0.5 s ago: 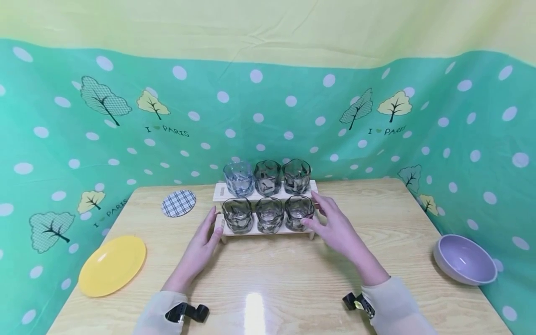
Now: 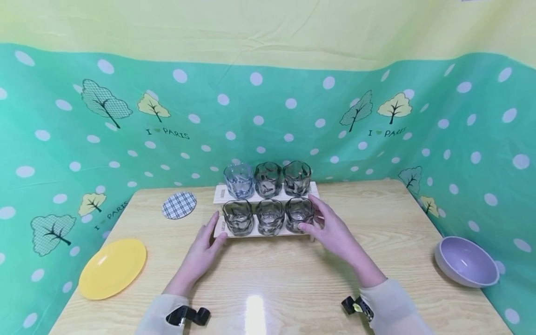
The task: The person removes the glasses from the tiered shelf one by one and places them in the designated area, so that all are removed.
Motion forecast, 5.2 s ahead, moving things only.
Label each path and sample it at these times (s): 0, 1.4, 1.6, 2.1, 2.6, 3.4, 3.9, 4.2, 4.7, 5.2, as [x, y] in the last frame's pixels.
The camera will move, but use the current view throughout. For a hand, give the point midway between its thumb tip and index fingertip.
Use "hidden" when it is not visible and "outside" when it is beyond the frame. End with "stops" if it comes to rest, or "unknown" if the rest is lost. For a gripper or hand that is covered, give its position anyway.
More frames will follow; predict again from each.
smoky gray glass tumbler: [299, 215] [300, 216] [302, 217] [313, 217] [334, 206] [345, 192] [342, 193] [338, 196] stops
right hand: [302, 210] [300, 217] [298, 218] [309, 216] [330, 203] [343, 189] [340, 190] [337, 193] stops

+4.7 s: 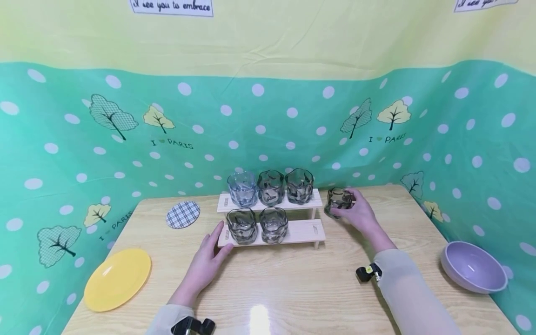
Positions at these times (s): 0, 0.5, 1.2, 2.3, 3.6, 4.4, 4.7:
right hand: [338, 199] [337, 200] [338, 201] [337, 196] [281, 210] [275, 218] [272, 221]

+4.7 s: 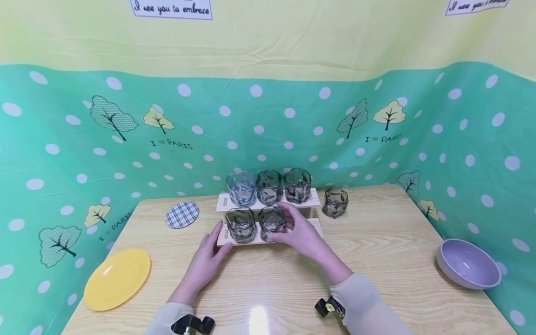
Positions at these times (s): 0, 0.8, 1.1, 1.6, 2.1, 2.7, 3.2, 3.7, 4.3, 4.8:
smoky gray glass tumbler: [272, 224] [272, 224] [272, 225] [273, 224] [274, 225] [294, 224] [320, 221] [346, 211] [365, 202] [369, 198]
right hand: [270, 220] [268, 221] [268, 221] [268, 222] [269, 223] [289, 222] [316, 218] [345, 208] [364, 198] [370, 194]

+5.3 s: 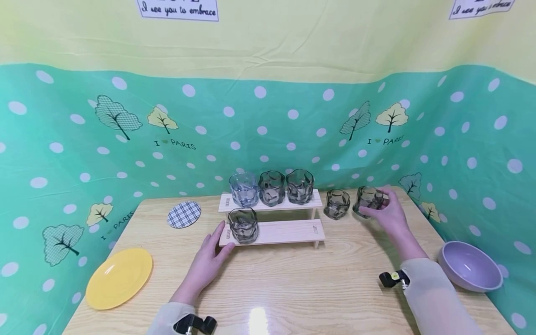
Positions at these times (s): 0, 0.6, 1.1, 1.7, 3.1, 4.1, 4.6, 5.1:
right hand: [369, 199] [365, 203] [364, 204] [364, 203] [335, 198] [264, 219] [250, 221] [244, 222]

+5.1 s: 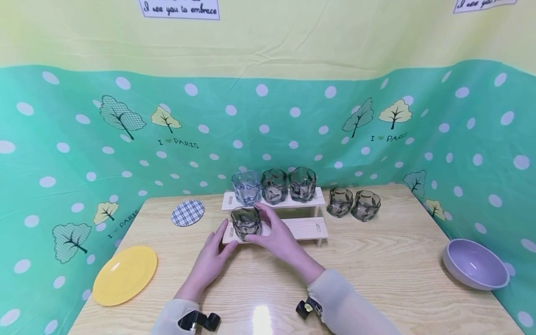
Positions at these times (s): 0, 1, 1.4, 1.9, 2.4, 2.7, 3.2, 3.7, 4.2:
smoky gray glass tumbler: [246, 223] [246, 223] [247, 224] [249, 226] [259, 227] [270, 226] [297, 224] [332, 216] [363, 207]
right hand: [246, 220] [243, 220] [244, 221] [245, 225] [255, 226] [266, 225] [295, 223] [331, 215] [364, 205]

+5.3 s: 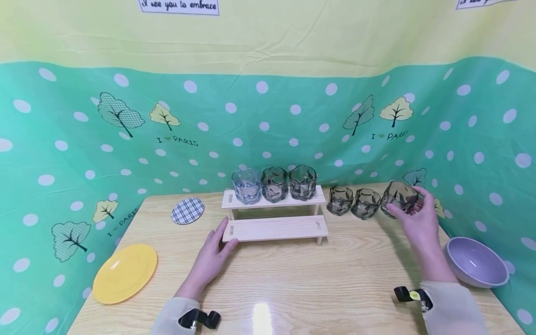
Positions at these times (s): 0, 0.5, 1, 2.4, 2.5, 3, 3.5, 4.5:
right hand: [402, 193] [405, 200] [401, 202] [396, 200] [397, 200] [400, 195] [379, 182] [314, 178]

